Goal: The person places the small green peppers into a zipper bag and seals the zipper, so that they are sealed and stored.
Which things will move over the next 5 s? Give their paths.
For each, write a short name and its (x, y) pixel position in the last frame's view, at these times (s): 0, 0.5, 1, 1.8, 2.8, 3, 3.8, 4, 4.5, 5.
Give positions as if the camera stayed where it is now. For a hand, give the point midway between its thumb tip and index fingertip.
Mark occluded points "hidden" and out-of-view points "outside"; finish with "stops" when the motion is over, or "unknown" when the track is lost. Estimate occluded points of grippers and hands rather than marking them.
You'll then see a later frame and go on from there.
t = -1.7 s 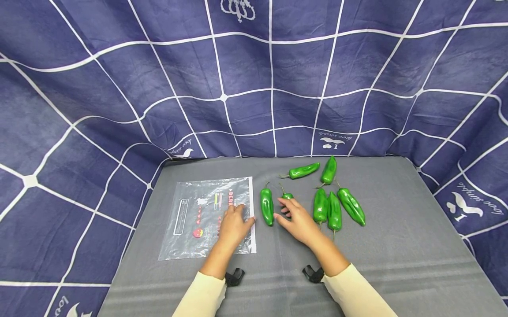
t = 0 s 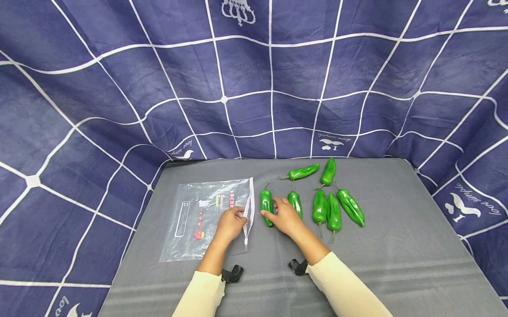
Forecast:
clear zipper bag: (210, 219) (211, 219) (212, 219) (219, 220) (225, 219) (225, 219) (227, 220) stops
small green pepper: (267, 207) (266, 206) (266, 207) (262, 207) (263, 212) (262, 213) (259, 215) (259, 216) (254, 221) (250, 224)
left hand: (241, 217) (241, 217) (242, 219) (248, 215) (250, 211) (250, 210) (255, 210) stops
right hand: (265, 207) (267, 210) (266, 212) (261, 212) (262, 217) (262, 218) (261, 218) (260, 218) (259, 221) (256, 223)

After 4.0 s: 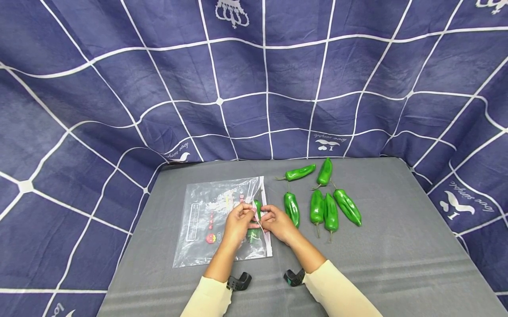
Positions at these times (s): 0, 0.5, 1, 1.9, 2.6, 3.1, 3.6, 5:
small green pepper: (256, 217) (251, 222) (247, 225) stops
right hand: (258, 219) (256, 222) (253, 224) (263, 214) (280, 205) (289, 201) (290, 202) (290, 207)

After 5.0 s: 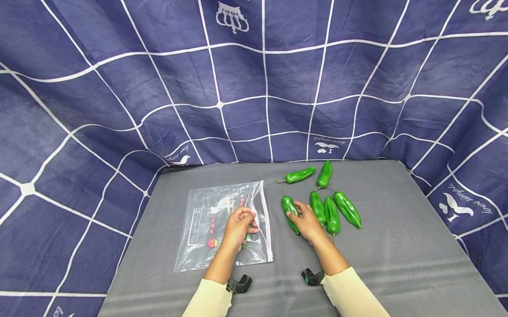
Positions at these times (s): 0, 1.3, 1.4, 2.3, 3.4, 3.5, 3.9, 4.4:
small green pepper: (291, 214) (290, 214) (290, 214) (279, 215) (268, 220) (267, 221) (265, 223) (263, 225)
right hand: (289, 209) (289, 209) (288, 209) (277, 211) (265, 215) (264, 216) (264, 220) (261, 223)

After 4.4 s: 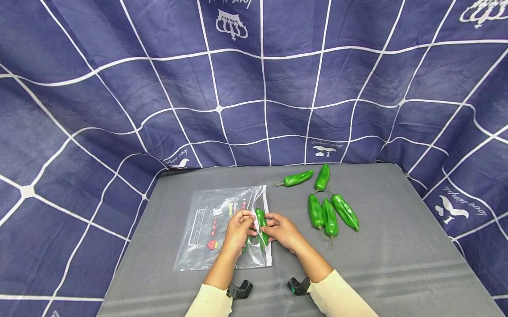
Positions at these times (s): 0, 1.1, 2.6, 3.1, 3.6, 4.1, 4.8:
small green pepper: (261, 227) (254, 233) (249, 237) stops
right hand: (260, 225) (260, 227) (263, 222) (269, 216) (276, 211) (284, 206) (297, 203)

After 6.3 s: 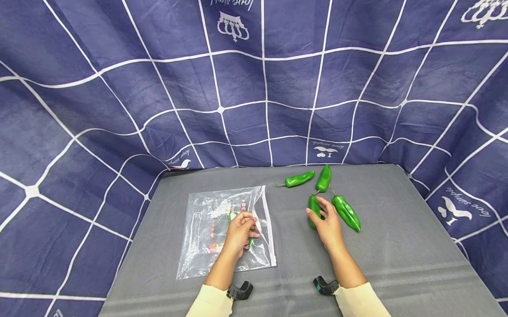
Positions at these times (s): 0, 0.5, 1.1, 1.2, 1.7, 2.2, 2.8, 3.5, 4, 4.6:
small green pepper: (314, 210) (313, 209) (311, 208) (310, 208) (306, 210) (304, 211) (300, 212) (290, 213) (284, 215) (277, 217)
right hand: (312, 204) (309, 206) (308, 207) (307, 208) (306, 212) (304, 212) (303, 212) (294, 214) (287, 217) (280, 220)

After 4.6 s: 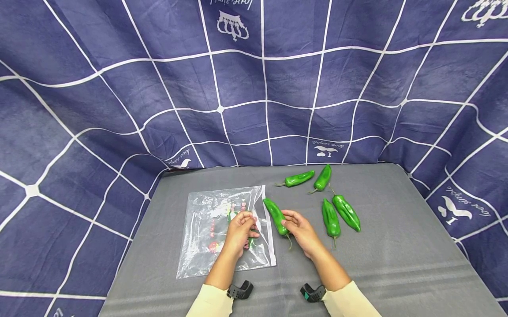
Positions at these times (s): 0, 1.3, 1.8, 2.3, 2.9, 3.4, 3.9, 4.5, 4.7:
small green pepper: (276, 217) (263, 219) (259, 220) (255, 225) (253, 227) stops
right hand: (279, 220) (264, 221) (262, 225) (260, 231) (260, 235) (258, 237) (260, 234) (268, 225) (272, 222)

